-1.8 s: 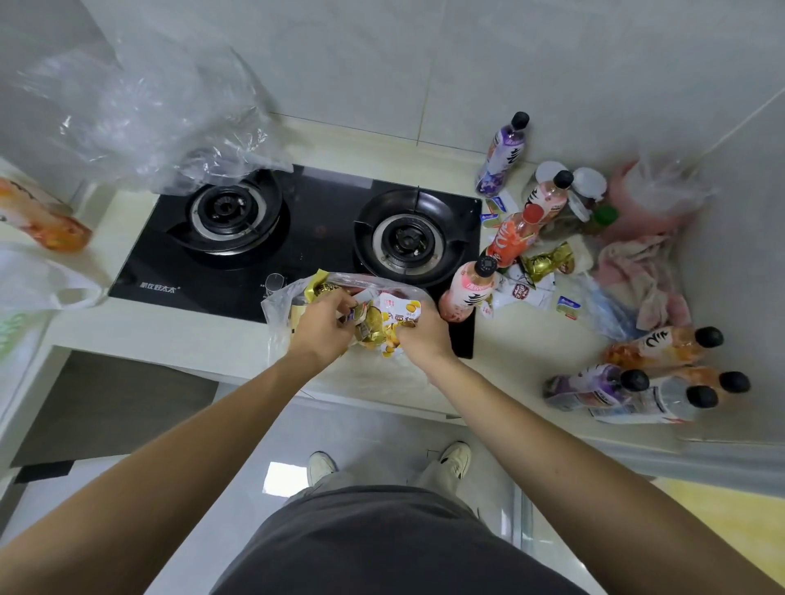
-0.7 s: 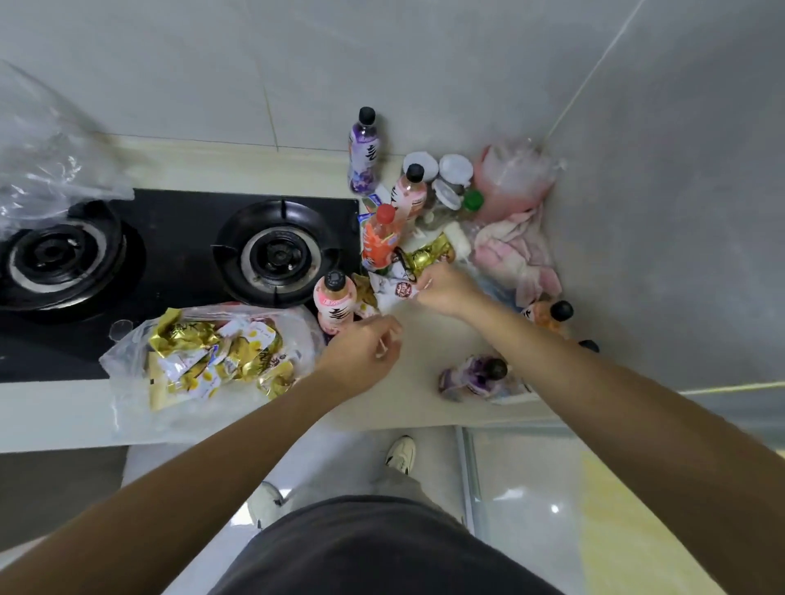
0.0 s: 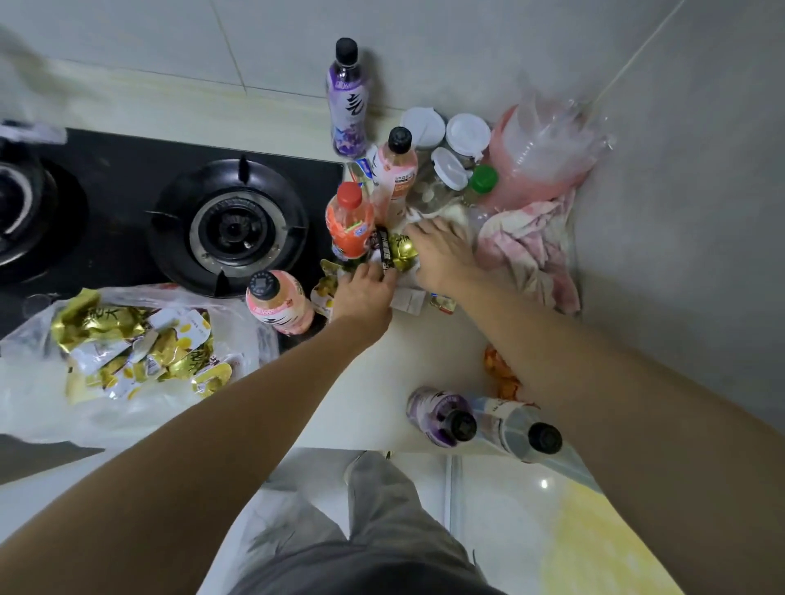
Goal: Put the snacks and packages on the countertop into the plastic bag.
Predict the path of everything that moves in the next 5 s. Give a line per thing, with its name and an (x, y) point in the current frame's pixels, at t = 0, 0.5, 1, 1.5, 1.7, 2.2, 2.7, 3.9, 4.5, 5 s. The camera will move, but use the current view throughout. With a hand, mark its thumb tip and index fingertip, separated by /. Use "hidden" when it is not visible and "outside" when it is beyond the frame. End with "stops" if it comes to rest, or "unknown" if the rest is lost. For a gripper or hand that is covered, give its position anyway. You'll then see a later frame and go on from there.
white stick packet with red logo: (405, 299) (396, 302) (337, 354) (182, 379) (124, 356) (113, 324) (118, 336) (125, 377) stops
gold foil snack packet: (404, 250) (405, 258) (386, 305) (264, 398) (169, 375) (153, 328) (156, 334) (193, 329) stops
long white stick packet: hidden hidden hidden (365, 322) (365, 322) (365, 322) (365, 322) hidden (400, 298) (392, 312)
orange-brown snack packet: hidden hidden hidden (405, 321) (405, 321) (405, 321) (405, 321) (405, 321) (417, 299) (412, 311)
left hand: (383, 307)/(390, 272) (375, 325)/(378, 299) (323, 383)/(327, 348) (174, 401)/(165, 388) (113, 382)/(102, 379) (93, 349)/(96, 333) (88, 352)/(88, 340) (273, 390)/(274, 393) (396, 315)/(384, 289) (385, 334)/(377, 318)
right hand: (424, 272)/(410, 233) (406, 268)/(419, 244) (369, 302)/(378, 306) (241, 384)/(254, 384) (140, 375)/(164, 364) (131, 335)/(154, 317) (160, 364)/(161, 362) (302, 361)/(304, 358) (411, 306)/(416, 291) (415, 303)/(428, 309)

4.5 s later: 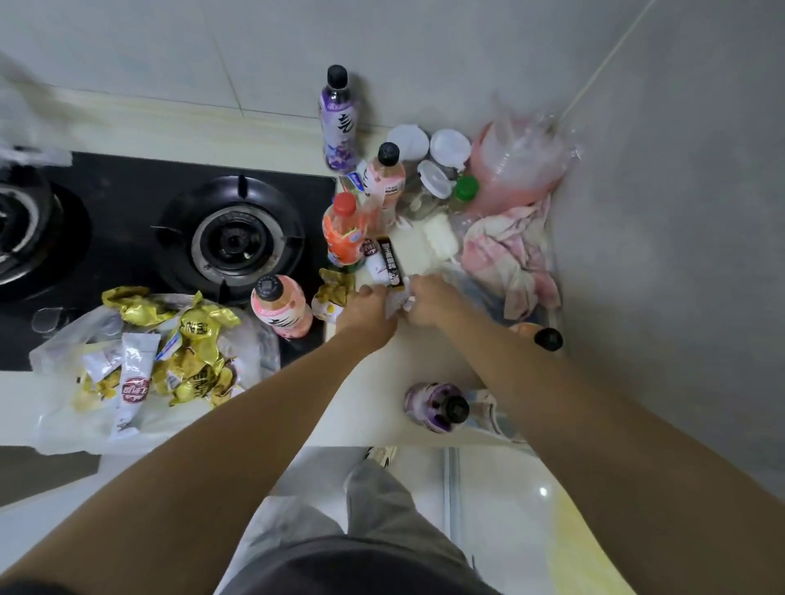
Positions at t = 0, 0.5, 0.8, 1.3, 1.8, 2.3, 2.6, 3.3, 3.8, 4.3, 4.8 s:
long white stick packet: (395, 301) (388, 314) (355, 352) (180, 396) (108, 339) (114, 337) hidden hidden hidden hidden hidden
orange-brown snack packet: (411, 301) (407, 311) (390, 331) (234, 368) (144, 345) (155, 334) (176, 337) hidden hidden hidden hidden
left hand: (392, 317)/(380, 293) (382, 335)/(374, 321) (358, 379)/(344, 366) (181, 426)/(169, 420) (113, 355)/(104, 349) (129, 352)/(106, 328) (159, 349)/(148, 309) (218, 364)/(206, 320) (202, 376)/(191, 328) (195, 411)/(188, 333) (186, 408)/(183, 336)
right hand: (405, 308)/(410, 294) (409, 304)/(422, 310) (396, 337)/(403, 336) (231, 379)/(244, 378) (136, 354)/(153, 366) (149, 349)/(166, 324) (160, 352)/(166, 328) (246, 352)/(231, 360) (234, 325)/(228, 328) (240, 343)/(228, 343) (248, 355)/(227, 345)

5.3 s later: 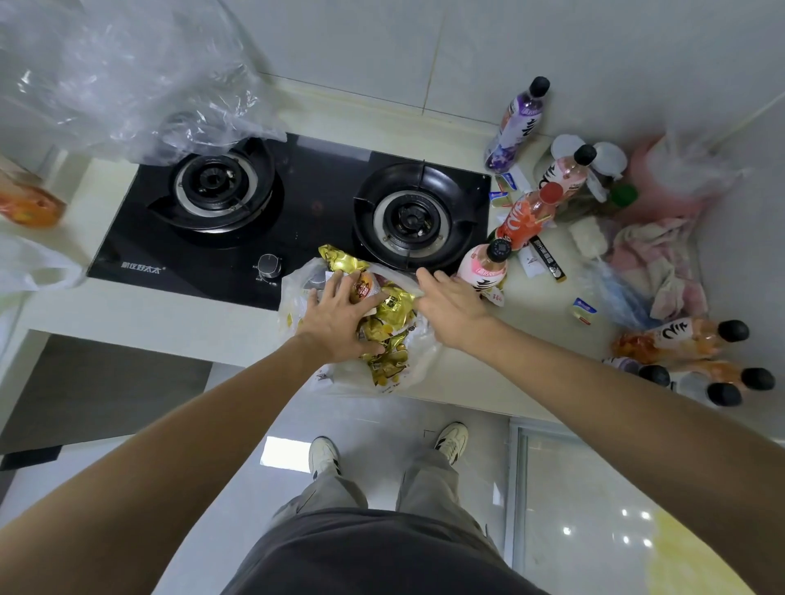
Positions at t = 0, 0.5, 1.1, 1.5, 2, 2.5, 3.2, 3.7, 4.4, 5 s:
translucent white plastic bag: (362, 331) (361, 332) (366, 327) (371, 320) (364, 326) (364, 323) (366, 324) (358, 313) (352, 320) (350, 316)
left hand: (384, 348)/(385, 288) (385, 346)/(385, 288) (391, 337)/(382, 285) (388, 337)/(383, 284) (303, 312)/(278, 293) (312, 323)/(290, 320) (274, 266)/(283, 275) (235, 232)/(238, 247) (301, 246)/(267, 215) (581, 274)/(580, 250)
right hand: (442, 318)/(427, 307) (444, 318)/(437, 304) (430, 285)/(420, 279) (440, 274)/(432, 258) (418, 276)/(417, 258) (415, 282)/(412, 261) (427, 277)/(420, 253) (443, 270)/(439, 238) (431, 263)/(450, 233) (581, 280)/(588, 264)

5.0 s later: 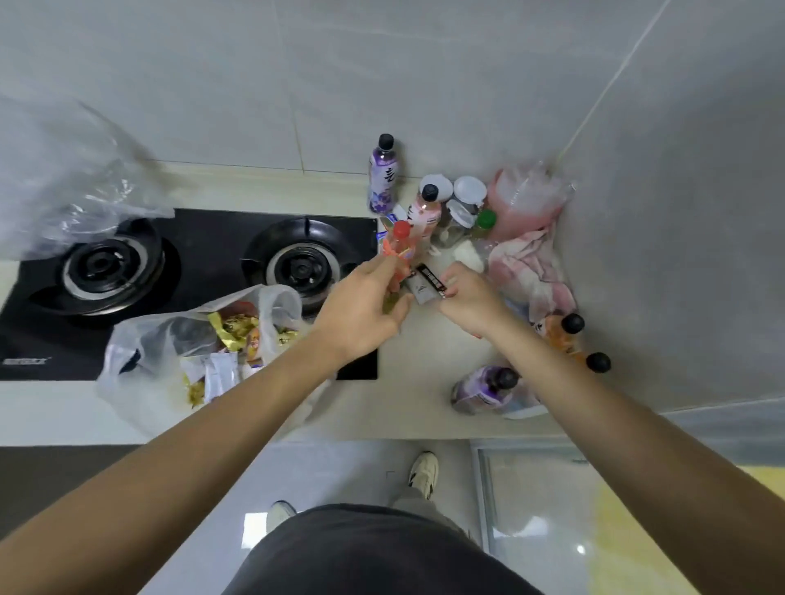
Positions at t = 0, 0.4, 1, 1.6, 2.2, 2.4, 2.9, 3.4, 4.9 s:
gold and white snack packet: hidden (383, 299) (386, 314) (424, 314) (224, 328) (212, 341) (219, 336) hidden hidden
small blue-labelled snack packet: (472, 327) (480, 326) (462, 324) (461, 269) (258, 288) (217, 318) hidden hidden hidden
black stick packet: (432, 280) (432, 280) (432, 280) (432, 280) (432, 280) (432, 280) (432, 280) (432, 280) (439, 307)
left hand: (406, 299)/(405, 278) (429, 326)/(417, 301) (396, 336)/(417, 304) (434, 320)/(427, 309) (224, 337)/(215, 315) (205, 352)/(195, 336) (203, 339)/(201, 321) (364, 299)/(367, 291) (427, 343)/(425, 333)
right hand: (434, 302)/(441, 286) (478, 316)/(470, 301) (466, 327)/(466, 315) (448, 281)/(454, 271) (249, 304)/(254, 281) (205, 338)/(212, 313) (227, 326)/(226, 304) (422, 291)/(423, 286) (445, 313)/(447, 300)

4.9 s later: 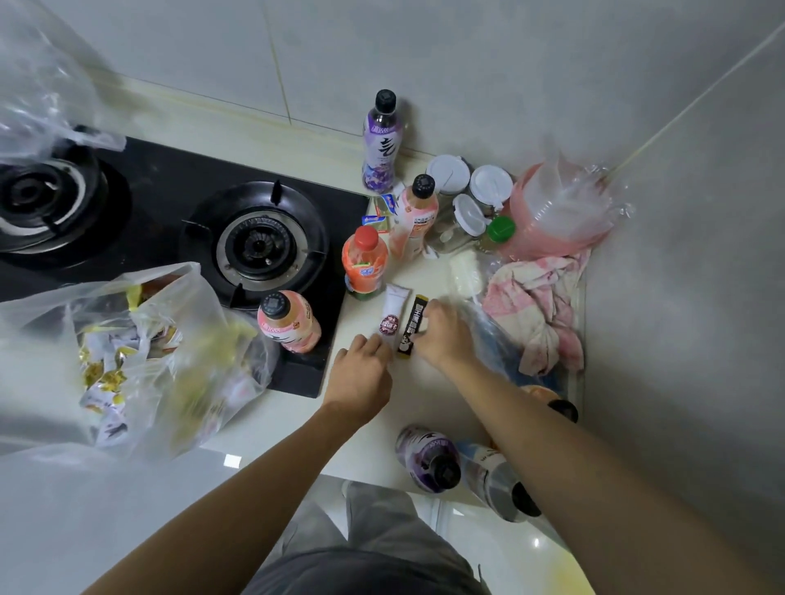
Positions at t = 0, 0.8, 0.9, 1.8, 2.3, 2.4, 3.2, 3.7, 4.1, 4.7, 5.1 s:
white stick packet with red logo: (392, 314) (381, 332) (374, 334) (141, 346) outside (28, 357) hidden hidden hidden hidden hidden
black stick packet: (412, 325) (408, 330) (408, 334) (201, 336) (51, 370) (60, 364) hidden hidden hidden hidden hidden
orange drink bottle with red cap: (364, 261) (364, 261) (364, 261) (364, 261) (364, 261) (364, 261) (364, 261) (364, 261) (365, 262) (360, 331) (349, 354)
pink drink bottle with black cap: (415, 213) (415, 213) (415, 213) (415, 213) (415, 213) (415, 213) (415, 213) (407, 209) (414, 213) (412, 306) (405, 331)
left hand: (380, 371)/(384, 356) (370, 358)/(363, 358) (367, 360)/(357, 366) (113, 378)/(126, 384) outside outside/(26, 391) (108, 308)/(129, 318) (333, 226)/(331, 224) (379, 250)/(362, 243) (367, 327)/(358, 315) (359, 353)/(349, 337)
right hand: (416, 335)/(424, 319) (409, 342)/(415, 339) (410, 345)/(414, 343) (203, 344)/(199, 352) (55, 374)/(55, 383) (65, 368)/(68, 377) (166, 298)/(153, 304) (394, 208)/(404, 210) (405, 188)/(421, 194) (401, 290)/(432, 296) (399, 318)/(424, 322)

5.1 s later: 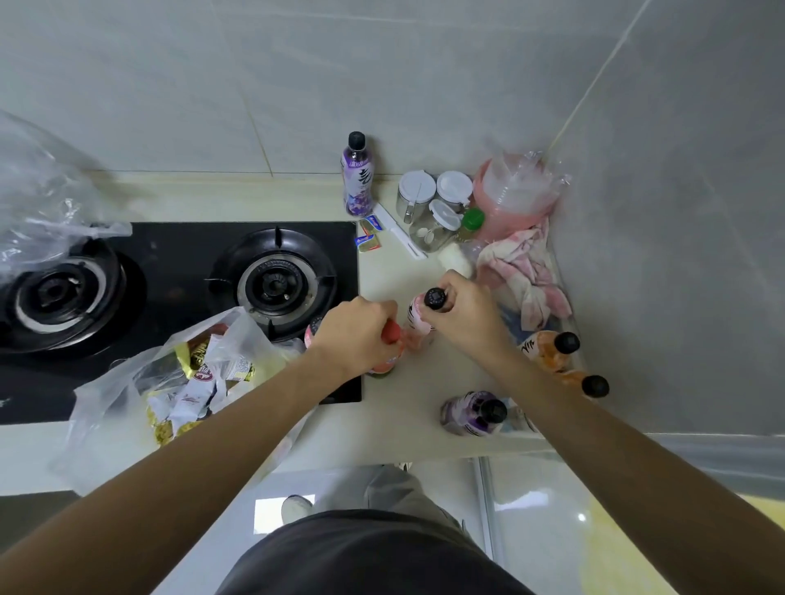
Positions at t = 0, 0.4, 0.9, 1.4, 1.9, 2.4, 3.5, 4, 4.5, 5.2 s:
translucent white plastic bag: (184, 393) (184, 393) (184, 393) (184, 393) (184, 393) (184, 393) (184, 393) (184, 393) (198, 418) (179, 444)
small blue-labelled snack packet: (367, 242) (367, 242) (367, 242) (370, 237) (373, 264) (370, 263) (155, 362) (149, 390) (126, 411) hidden
small blue-labelled snack packet: (372, 224) (372, 224) (372, 224) (367, 218) (381, 241) (393, 266) (202, 338) (180, 386) (186, 404) (186, 404)
left hand: (398, 339)/(386, 329) (412, 330)/(394, 313) (373, 254)/(369, 250) (367, 247)/(366, 247) (373, 270)/(365, 264) (374, 275)/(361, 262) (177, 369)/(151, 373) (158, 407)/(144, 402) (97, 434)/(36, 412) (63, 420)/(77, 449)
right hand: (421, 304)/(441, 302) (418, 292)/(438, 296) (396, 248)/(396, 247) (381, 242)/(366, 220) (393, 258)/(381, 248) (393, 274)/(396, 263) (185, 353)/(203, 330) (163, 405)/(191, 366) (203, 424)/(228, 382) (167, 392)/(177, 412)

